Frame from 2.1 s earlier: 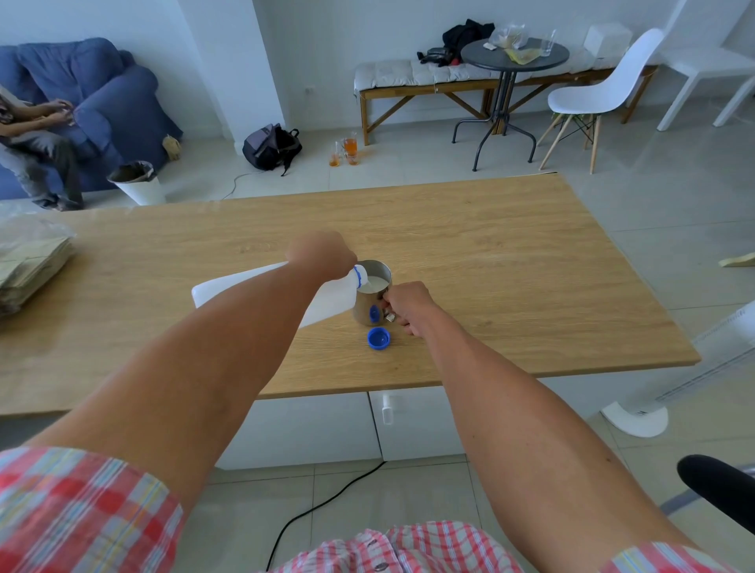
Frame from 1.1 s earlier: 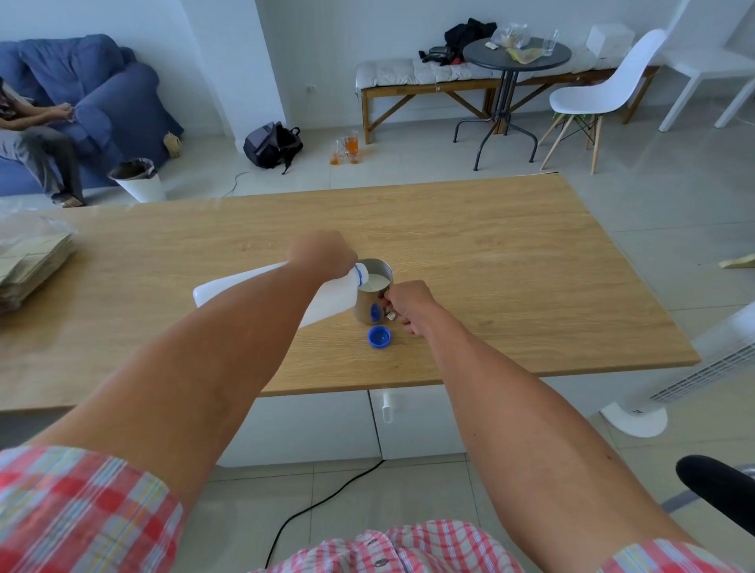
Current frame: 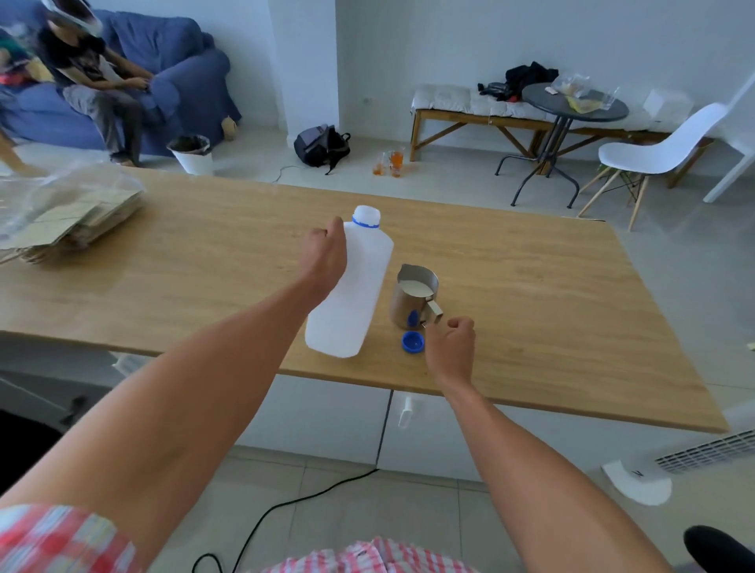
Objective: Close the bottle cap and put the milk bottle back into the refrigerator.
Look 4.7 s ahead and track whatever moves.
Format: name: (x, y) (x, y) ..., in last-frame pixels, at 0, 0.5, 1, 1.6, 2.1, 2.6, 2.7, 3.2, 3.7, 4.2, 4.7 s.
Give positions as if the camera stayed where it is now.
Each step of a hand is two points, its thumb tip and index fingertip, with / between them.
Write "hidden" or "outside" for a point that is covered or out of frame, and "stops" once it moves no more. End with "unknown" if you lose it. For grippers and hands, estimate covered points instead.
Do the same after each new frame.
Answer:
white plastic milk bottle: (350, 287) (351, 290) (351, 292) (349, 292) (350, 292) (352, 294) (351, 295) (349, 295) (334, 282) (329, 278) (222, 323)
blue bottle cap: (413, 343) (413, 341) (398, 248) (348, 233) (343, 233) (340, 231) (341, 232) (347, 235) (339, 213) (321, 214) (176, 263)
left hand: (335, 228)/(323, 244) (319, 262)/(322, 280) (319, 261)/(321, 285) (318, 260)/(324, 280) (316, 262)/(326, 283) (314, 261)/(326, 285) (313, 262)/(326, 285) (314, 259)/(324, 285) (312, 236)/(302, 262) (294, 234)/(293, 271) (162, 298)/(188, 336)
right hand: (431, 325)/(447, 324) (401, 344)/(417, 340) (388, 264)/(396, 253) (365, 243)/(334, 225) (326, 238)/(356, 230) (329, 233)/(351, 237) (329, 229)/(347, 234) (331, 222)/(363, 243) (384, 293)/(373, 313) (359, 277)/(337, 293) (247, 319)/(240, 336)

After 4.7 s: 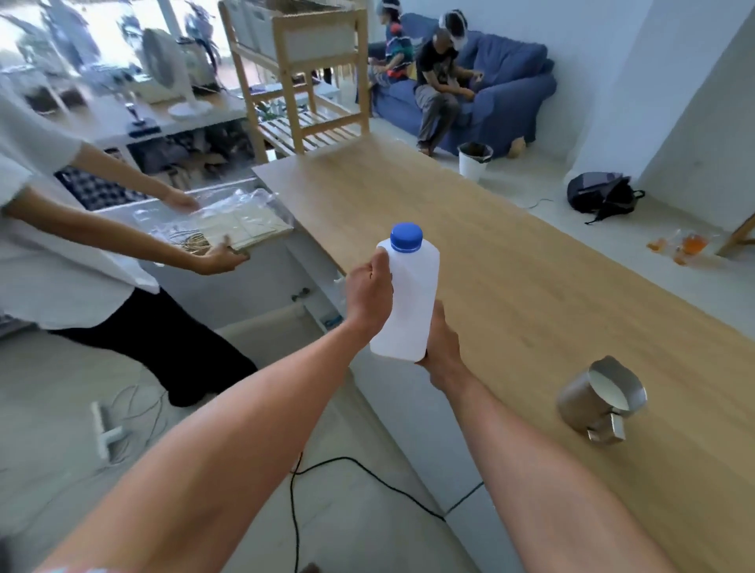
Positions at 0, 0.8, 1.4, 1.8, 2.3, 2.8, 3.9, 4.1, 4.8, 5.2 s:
white plastic milk bottle: (406, 297) outside outside hidden hidden hidden hidden outside outside outside
blue bottle cap: (406, 236) outside outside hidden hidden hidden hidden hidden outside outside
left hand: (383, 255)/(381, 290) outside unknown
right hand: (424, 306)/(412, 314) outside outside outside outside unknown

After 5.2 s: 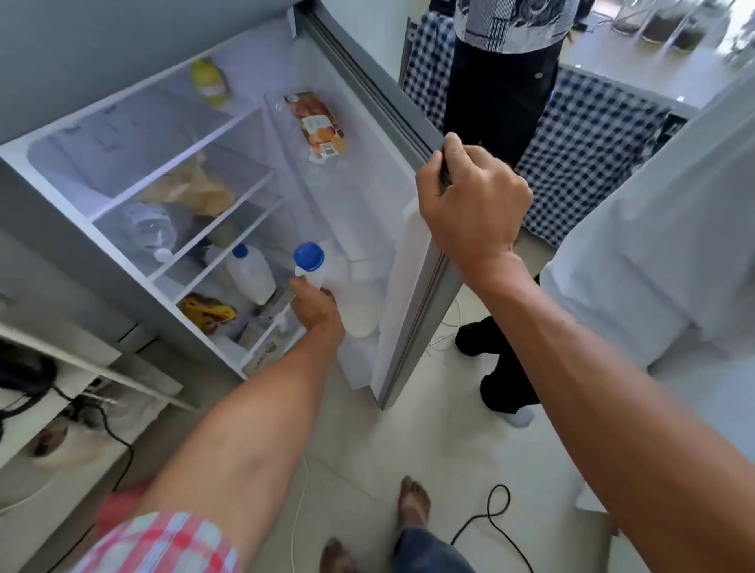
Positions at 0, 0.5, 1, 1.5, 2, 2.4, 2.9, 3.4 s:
white plastic milk bottle: (342, 293) (366, 292) (338, 306) hidden hidden hidden hidden hidden
blue bottle cap: (309, 256) (364, 248) (336, 257) hidden hidden hidden hidden hidden
gray lower refrigerator door: (383, 225) (386, 228) (361, 248) (305, 272) (288, 252) (290, 232) (283, 227) (280, 228)
left hand: (303, 278)/(320, 282) (343, 280)/(362, 299) (284, 246)/(304, 262) (162, 213)/(201, 235) (2, 206)/(65, 228) (162, 210)/(95, 180) (122, 187)/(50, 164) (122, 188)/(52, 166)
right hand: (445, 149)/(453, 137) (446, 152)/(451, 145) (407, 175)/(420, 167) (275, 163)/(277, 197) (218, 173)/(208, 134) (208, 186)/(170, 122) (198, 177)/(143, 111) (182, 157)/(148, 97)

